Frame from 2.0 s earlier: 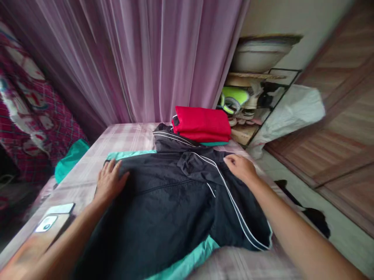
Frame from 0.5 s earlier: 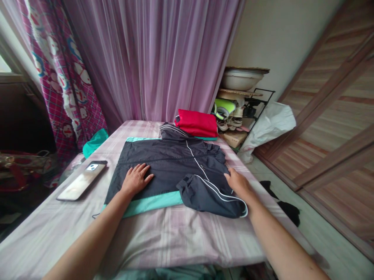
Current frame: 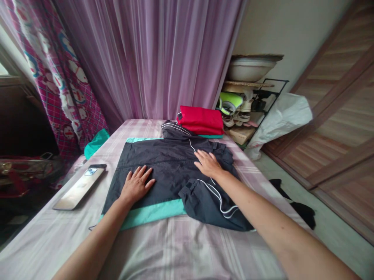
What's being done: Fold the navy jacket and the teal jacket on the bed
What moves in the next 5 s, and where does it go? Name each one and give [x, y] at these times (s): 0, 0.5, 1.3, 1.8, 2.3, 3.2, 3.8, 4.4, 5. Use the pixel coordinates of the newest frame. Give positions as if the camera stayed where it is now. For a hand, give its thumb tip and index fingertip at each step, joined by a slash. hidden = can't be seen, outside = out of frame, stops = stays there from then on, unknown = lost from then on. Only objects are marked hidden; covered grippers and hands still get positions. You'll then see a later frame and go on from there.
left hand: [154, 180]/[152, 169] [155, 180]/[153, 170] [159, 178]/[158, 168] [129, 150]/[128, 148] [137, 143]/[135, 140] [159, 184]/[157, 171] unknown
right hand: [198, 162]/[196, 154] [210, 169]/[211, 162] [213, 173]/[213, 166] [213, 159]/[211, 156] [199, 141]/[201, 140] [190, 184]/[188, 170] [220, 170]/[218, 163] [218, 169]/[223, 162] [213, 178]/[213, 170]

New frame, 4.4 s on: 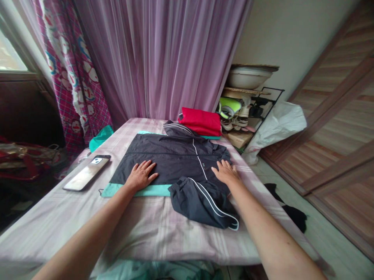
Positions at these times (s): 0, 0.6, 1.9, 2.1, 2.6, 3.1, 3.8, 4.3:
left hand: [156, 174]/[155, 164] [140, 174]/[139, 165] [173, 191]/[172, 186] [173, 191]/[172, 189] [129, 152]/[122, 152] [128, 150]/[123, 150] [156, 123]/[151, 122] [171, 134]/[168, 133]
right hand: [212, 166]/[217, 161] [207, 174]/[208, 167] [208, 173]/[208, 168] [209, 171]/[207, 169] [220, 162]/[213, 166] [215, 180]/[212, 176] [197, 155]/[200, 143] [184, 130]/[184, 130]

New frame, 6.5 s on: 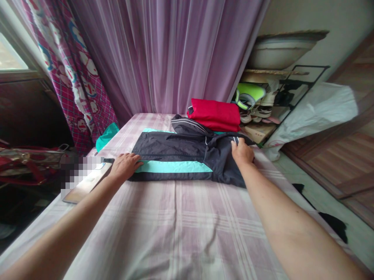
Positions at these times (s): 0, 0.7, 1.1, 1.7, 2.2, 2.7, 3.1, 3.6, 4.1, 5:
navy jacket with teal side panels: [187, 154] [189, 155] [191, 152] [191, 162] stops
left hand: [144, 163]/[139, 163] [141, 164]/[138, 164] [144, 175]/[143, 173] [131, 186]/[140, 183] [171, 185]/[173, 175] [171, 186]/[173, 174] [149, 180]/[148, 169] [129, 177]/[129, 168] [128, 178]/[125, 170] [128, 179]/[127, 172]
right hand: [232, 143]/[237, 143] [225, 146]/[231, 142] [236, 178]/[227, 173] [263, 201]/[245, 195] [202, 174]/[203, 163] [218, 174]/[218, 166] [222, 175]/[223, 166] [224, 174]/[222, 167] [228, 175]/[222, 171] [232, 130]/[232, 133]

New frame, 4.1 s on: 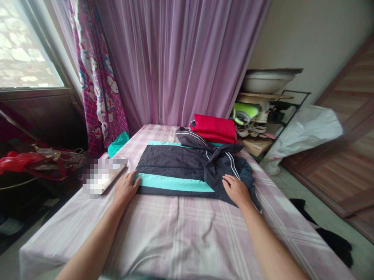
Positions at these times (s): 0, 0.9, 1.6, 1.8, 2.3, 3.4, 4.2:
left hand: [139, 178]/[136, 171] [139, 179]/[137, 173] [139, 179]/[138, 173] [139, 179]/[138, 173] [153, 176]/[153, 169] [214, 172]/[210, 177] [214, 171]/[210, 176]
right hand: [225, 180]/[221, 177] [229, 142]/[229, 145] [213, 152]/[211, 152] [208, 172]/[211, 175] [214, 173]/[217, 179] [218, 171]/[218, 176] [214, 176]/[217, 182]

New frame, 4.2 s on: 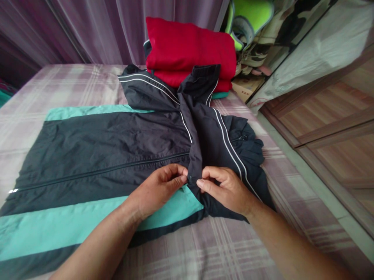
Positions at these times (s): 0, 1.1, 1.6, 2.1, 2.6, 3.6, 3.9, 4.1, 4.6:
navy jacket with teal side panels: [155, 158] [154, 157] [154, 157] [154, 156] [153, 156] [153, 156] [153, 157] [153, 158] [148, 161]
left hand: [197, 178]/[189, 180] [200, 185]/[187, 171] [199, 185]/[188, 171] [199, 186]/[188, 173] [199, 187]/[188, 173] [194, 188]/[189, 180] [191, 187]/[189, 178] [190, 187]/[188, 175] [184, 191]/[177, 185]
right hand: [197, 180]/[204, 190] [199, 175]/[194, 175] [197, 178]/[191, 177] [197, 179]/[191, 180] [201, 175]/[196, 177] [201, 175]/[200, 178] [200, 172]/[198, 174] [203, 166]/[198, 162] [193, 165]/[191, 149]

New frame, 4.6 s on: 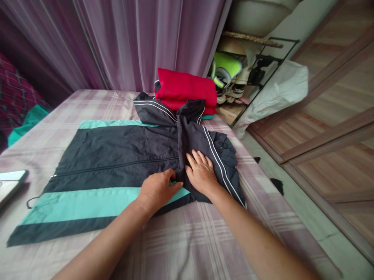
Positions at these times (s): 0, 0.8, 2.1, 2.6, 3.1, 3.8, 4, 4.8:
navy jacket with teal side panels: [153, 161] [156, 163] [154, 169] [155, 169] [158, 176] [155, 168] [154, 171] [158, 163]
left hand: [179, 183]/[174, 180] [151, 191]/[147, 183] [94, 218]/[84, 195] [57, 231]/[81, 212] [63, 231]/[69, 223] [68, 213]/[69, 211] [61, 212]/[69, 205] [155, 167]/[153, 163]
right hand: [187, 166]/[185, 154] [218, 181]/[208, 175] [208, 198]/[203, 189] [221, 194]/[207, 189] [202, 192]/[196, 188] [178, 173]/[177, 160] [191, 186]/[185, 174] [214, 167]/[214, 166]

